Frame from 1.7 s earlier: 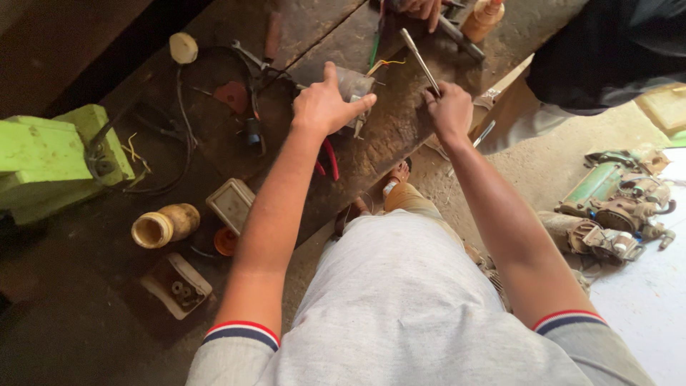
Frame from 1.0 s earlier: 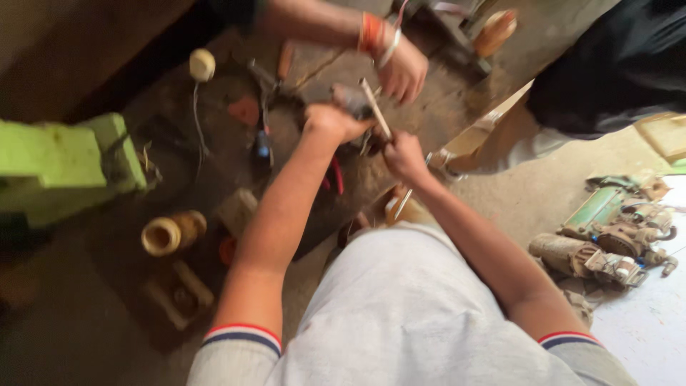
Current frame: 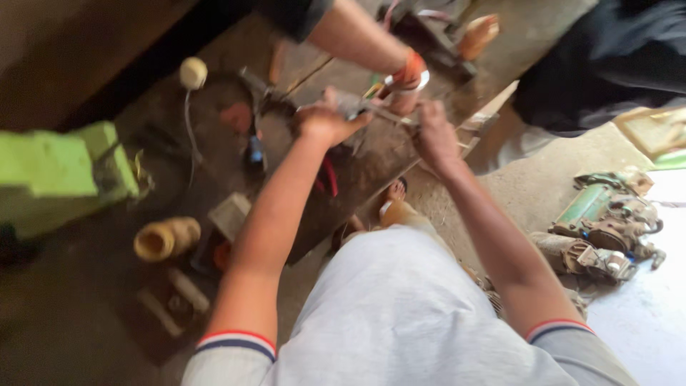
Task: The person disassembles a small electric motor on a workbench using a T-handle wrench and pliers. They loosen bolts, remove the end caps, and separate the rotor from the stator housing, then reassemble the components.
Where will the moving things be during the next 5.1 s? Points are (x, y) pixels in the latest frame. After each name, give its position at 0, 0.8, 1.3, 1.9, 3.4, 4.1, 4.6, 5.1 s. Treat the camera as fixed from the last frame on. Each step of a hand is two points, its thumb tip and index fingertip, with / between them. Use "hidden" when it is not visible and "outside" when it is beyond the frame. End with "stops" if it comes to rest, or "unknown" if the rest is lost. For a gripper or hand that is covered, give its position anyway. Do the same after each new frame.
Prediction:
T-handle socket wrench: (413, 124) (419, 176) (415, 174) (415, 174) (419, 181) (428, 167) (428, 173) (434, 170)
small gray electric motor: (345, 107) (342, 116) (341, 117) (351, 114) (353, 118) stops
left hand: (371, 121)/(330, 95) (364, 122)/(314, 90) (362, 124)/(315, 94) (371, 121)/(324, 83) (372, 135)/(321, 99) (366, 147)/(337, 99) (366, 146)/(335, 100) (364, 151)/(334, 104)
right hand: (412, 131)/(419, 112) (406, 178)/(397, 166) (406, 174)/(400, 168) (422, 179)/(415, 175) (417, 182)/(416, 173) (429, 168)/(432, 162) (428, 178)/(433, 169) (451, 179)/(442, 170)

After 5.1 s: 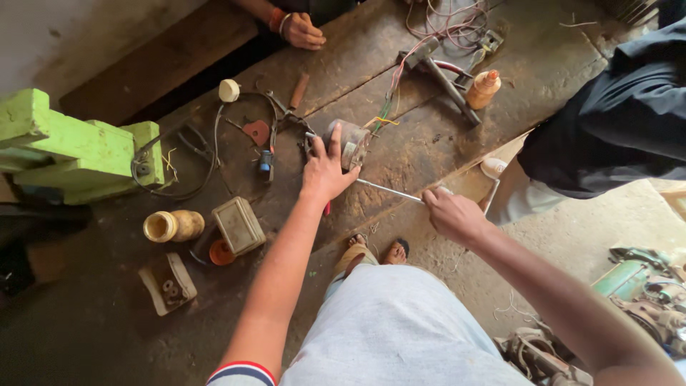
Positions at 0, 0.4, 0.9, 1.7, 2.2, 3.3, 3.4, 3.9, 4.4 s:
T-handle socket wrench: (418, 199) (414, 214) (410, 206) (414, 208) (416, 214) (411, 220) stops
left hand: (357, 172)/(333, 126) (355, 173)/(332, 127) (358, 169)/(320, 127) (367, 168)/(317, 136) (366, 169)/(317, 137) (365, 168)/(315, 137) (365, 168)/(316, 137) (367, 171)/(322, 136) (364, 177)/(321, 142)
right hand: (432, 209)/(427, 201) (431, 218)/(421, 222) (434, 213)/(415, 211) (433, 228)/(434, 218) (461, 215)/(472, 211) (462, 258)/(434, 225) (456, 249)/(436, 225) (438, 237)/(443, 235) (436, 234)/(437, 232)

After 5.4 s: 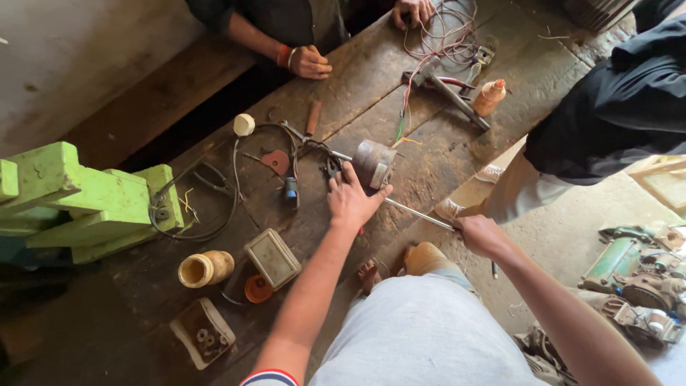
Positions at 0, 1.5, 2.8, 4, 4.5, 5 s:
T-handle socket wrench: (437, 222) (450, 208) (460, 216) (478, 208) (453, 201) (444, 213)
red-handled pliers: (334, 172) (334, 172) (334, 172) (334, 172) (334, 193) (326, 184)
left hand: (389, 192)/(342, 163) (386, 192)/(386, 190) (386, 196)/(332, 176) (322, 221)/(309, 223) (339, 202)/(327, 204) (341, 195)/(334, 198)
right hand: (460, 233)/(458, 232) (475, 214)/(496, 193) (503, 232)/(493, 228) (516, 227)/(503, 225) (492, 217)/(482, 216) (487, 224)/(477, 224)

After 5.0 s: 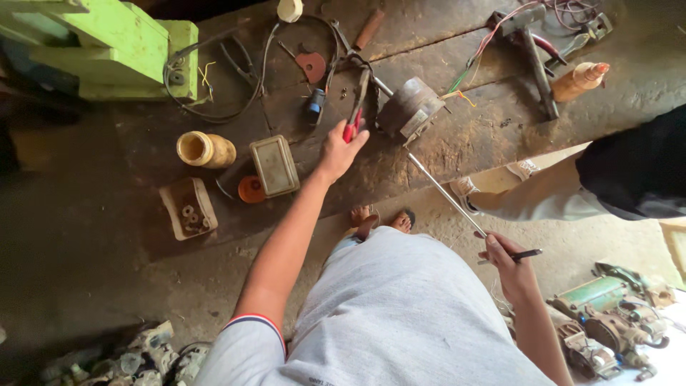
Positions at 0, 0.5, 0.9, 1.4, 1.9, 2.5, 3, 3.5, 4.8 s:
T-handle socket wrench: (456, 206) (455, 202) (457, 201) (453, 196) (456, 197) (454, 200) (449, 203) (444, 207) (458, 189)
red-handled pliers: (355, 116) (365, 117) (364, 109) (356, 106) (338, 134) (345, 135) (352, 138) (353, 138) (354, 143)
left hand: (365, 134)/(355, 133) (378, 133)/(366, 131) (376, 125)/(365, 126) (360, 118)/(358, 130) (346, 145)/(342, 148) (351, 148)/(339, 154) (353, 147)/(340, 159) (356, 147)/(344, 158) (358, 152)/(347, 164)
right hand: (491, 240)/(481, 234) (490, 237)/(480, 234) (490, 234)/(479, 230) (489, 227)/(474, 229) (494, 224)/(478, 226) (490, 233)/(480, 234) (483, 253)/(475, 218) (468, 239)/(465, 243) (485, 209)/(486, 209)

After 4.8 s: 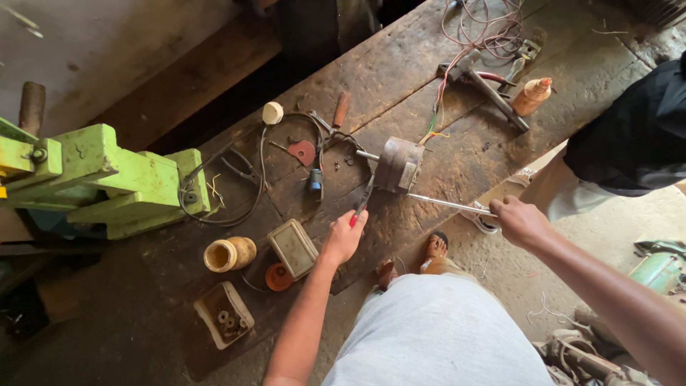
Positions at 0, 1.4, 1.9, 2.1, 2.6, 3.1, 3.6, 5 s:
T-handle socket wrench: (463, 207) (450, 215) (455, 218) (456, 223) (464, 222) (506, 213) (437, 188) (322, 172)
right hand: (495, 215)/(496, 215) (474, 223)/(470, 227) (470, 227)/(466, 222) (466, 232)/(467, 229) (458, 225)/(456, 221) (494, 209)/(492, 205) (439, 202)/(429, 175) (404, 191)/(403, 197)

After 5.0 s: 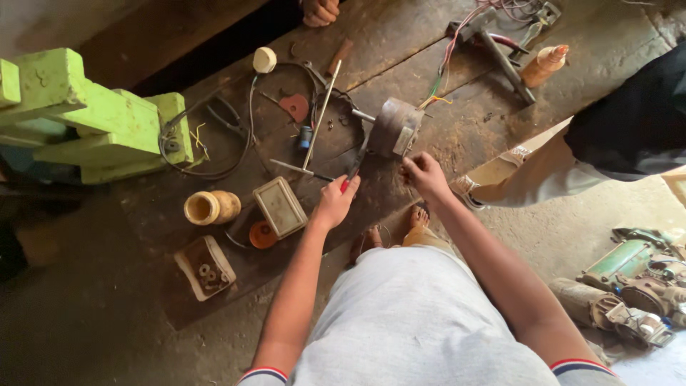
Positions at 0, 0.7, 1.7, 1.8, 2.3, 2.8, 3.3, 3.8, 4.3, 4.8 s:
small gray electric motor: (396, 129) (396, 129) (396, 129) (396, 129) (396, 129) (396, 129) (396, 129) (414, 135) (403, 143) (393, 144)
red-handled pliers: (352, 175) (354, 176) (357, 177) (356, 176) (353, 179) (345, 187) (348, 209) stops
left hand: (358, 177)/(352, 188) (360, 179)/(354, 188) (362, 179)/(355, 189) (361, 179)/(355, 190) (356, 183)/(351, 191) (348, 197)/(339, 204) (378, 155)/(349, 151) (422, 141)/(398, 125) (396, 137)/(373, 121) (379, 139)/(361, 133)
right hand: (407, 158)/(405, 164) (409, 166)/(411, 165) (407, 170)/(414, 164) (407, 171)/(413, 165) (440, 160)/(442, 157) (485, 132)/(491, 123) (449, 158)/(449, 148) (475, 169)/(473, 160) (426, 128)/(429, 117) (411, 99)/(413, 88)

